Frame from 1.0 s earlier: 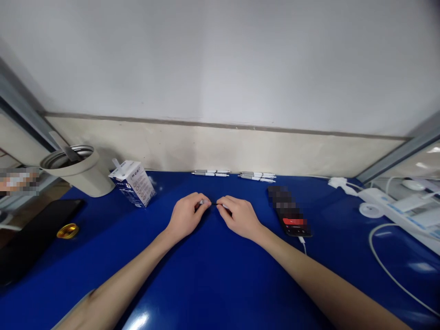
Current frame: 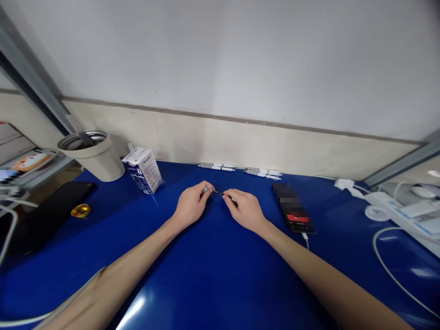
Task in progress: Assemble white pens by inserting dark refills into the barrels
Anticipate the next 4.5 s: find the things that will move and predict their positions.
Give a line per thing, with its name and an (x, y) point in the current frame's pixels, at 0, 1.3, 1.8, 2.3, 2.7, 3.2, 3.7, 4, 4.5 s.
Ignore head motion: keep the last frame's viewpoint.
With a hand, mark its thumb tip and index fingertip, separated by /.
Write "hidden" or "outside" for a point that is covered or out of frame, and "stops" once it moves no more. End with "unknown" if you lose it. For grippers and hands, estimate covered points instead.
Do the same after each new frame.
gray pen grip section: (206, 190) (208, 188) (211, 190) (217, 194) (220, 195) (218, 198) stops
left hand: (210, 190)/(213, 192) (214, 192)/(211, 185) (208, 190)/(212, 192) (213, 193)/(222, 189) (216, 195)/(219, 196) (219, 196)/(219, 203) (217, 195)/(217, 197) (217, 192)/(214, 205) (222, 201)/(221, 199)
right hand: (226, 196)/(222, 197) (227, 195)/(224, 197) (227, 195)/(222, 195) (226, 199)/(223, 198) (228, 200)/(218, 189) (225, 202)/(220, 202) (224, 200)/(219, 201) (223, 201)/(221, 204) (226, 201)/(223, 205)

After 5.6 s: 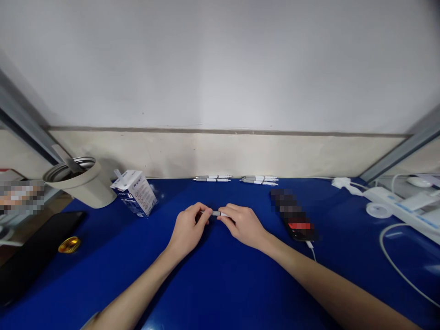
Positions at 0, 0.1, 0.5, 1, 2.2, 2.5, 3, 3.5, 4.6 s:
white pen with dark refill: (221, 214) (221, 213) (222, 215) (221, 214) (241, 200) (240, 199) (225, 218) (222, 218) (253, 176)
gray pen grip section: (215, 213) (215, 212) (215, 214) (216, 213) (240, 195) (240, 195) (220, 219) (215, 217) hidden
left hand: (211, 209)/(210, 216) (211, 211)/(212, 213) (211, 210)/(211, 215) (210, 210)/(210, 217) (219, 220)/(215, 219) (219, 218)/(215, 222) (216, 212)/(207, 228) (211, 211)/(206, 222) (213, 214)/(210, 215)
right hand: (221, 215)/(220, 219) (221, 215)/(220, 219) (221, 215)/(220, 219) (221, 216)/(220, 220) (229, 200)/(244, 215) (228, 200)/(242, 215) (223, 217)/(228, 219) (218, 219)/(220, 224) (252, 176)/(249, 172)

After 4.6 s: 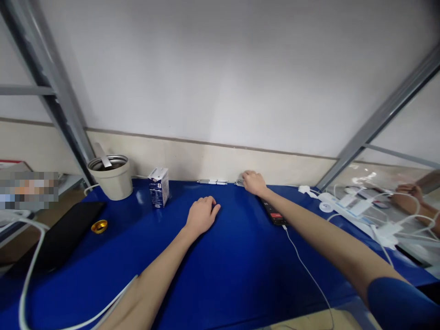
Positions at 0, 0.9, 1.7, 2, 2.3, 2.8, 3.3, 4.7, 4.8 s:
white pen with gray grip: (212, 182) (208, 186) (225, 211) (226, 212) (223, 210) stops
left hand: (219, 205)/(215, 207) (215, 208)/(214, 209) (222, 210)/(219, 214) (224, 209)/(217, 217) (223, 209)/(221, 206) (222, 207)/(220, 211) (222, 206)/(218, 212) (219, 202)/(214, 214) (217, 199)/(212, 214)
right hand: (245, 180)/(241, 178) (211, 187)/(212, 187) (225, 211)/(227, 216) (226, 212)/(230, 218) (227, 211)/(228, 216) (226, 211)/(229, 217) (226, 212)/(229, 217) (228, 211)/(224, 213) (229, 210)/(225, 212)

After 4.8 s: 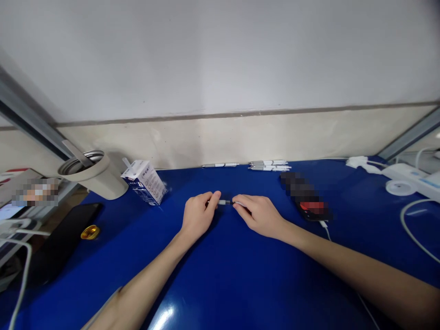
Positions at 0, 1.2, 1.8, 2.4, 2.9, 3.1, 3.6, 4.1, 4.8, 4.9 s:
white pen with gray grip: (231, 203) (244, 199) (238, 204) (233, 204) (237, 199) (236, 200) (236, 200) (235, 205) (238, 196) (238, 196)
left hand: (220, 193)/(215, 210) (220, 200)/(219, 194) (224, 202)/(225, 206) (226, 203)/(226, 207) (215, 194)/(218, 197) (217, 195)/(221, 196) (219, 197)/(223, 198) (228, 205)/(229, 205) (214, 195)/(217, 194) (214, 194)/(219, 194)
right hand: (237, 205)/(233, 206) (244, 199)/(242, 204) (238, 205)/(235, 208) (234, 208)/(235, 209) (238, 202)/(241, 207) (237, 203)/(241, 208) (238, 202)/(240, 208) (236, 207)/(237, 209) (240, 199)/(240, 204) (240, 199)/(240, 203)

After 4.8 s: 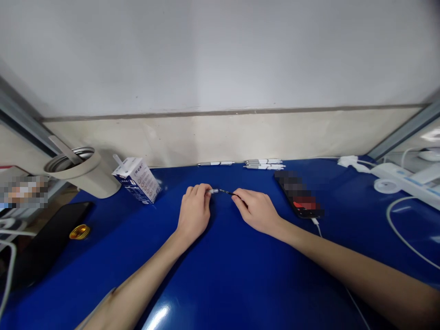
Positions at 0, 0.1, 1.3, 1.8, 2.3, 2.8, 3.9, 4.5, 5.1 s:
white pen with gray grip: (233, 194) (233, 194) (230, 200) stops
left hand: (209, 193)/(212, 192) (208, 192)/(214, 192) (220, 200)/(224, 199) (220, 200)/(216, 212) (219, 200)/(219, 214) (222, 204)/(221, 210) (219, 201)/(219, 206) stops
right hand: (234, 197)/(235, 202) (235, 197)/(235, 201) (234, 202)/(224, 194) (233, 206)/(224, 201) (233, 207)/(226, 206) stops

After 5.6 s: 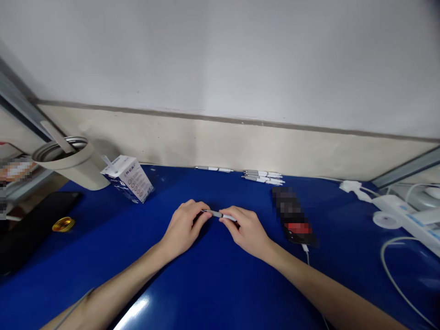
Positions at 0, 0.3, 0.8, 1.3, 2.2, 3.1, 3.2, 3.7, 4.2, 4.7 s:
white pen with gray grip: (221, 215) (224, 215) (225, 221) (224, 220) (220, 214) (255, 203) (257, 200) (227, 214) (217, 218) (216, 219)
left hand: (210, 214)/(211, 217) (215, 217)/(215, 213) (215, 219)/(216, 219) (214, 218)/(215, 218) (211, 211)/(211, 215) (212, 216)/(211, 206) (212, 215)/(211, 206) (219, 225)/(216, 217) (209, 209)/(200, 223) (213, 216)/(208, 224)
right hand: (223, 220)/(218, 218) (226, 220)/(222, 218) (228, 223)/(223, 222) (225, 222)/(222, 222) (226, 215)/(221, 217) (239, 198)/(246, 218) (240, 197)/(246, 219) (226, 213)/(233, 222) (221, 220)/(221, 223) (221, 222)/(222, 227)

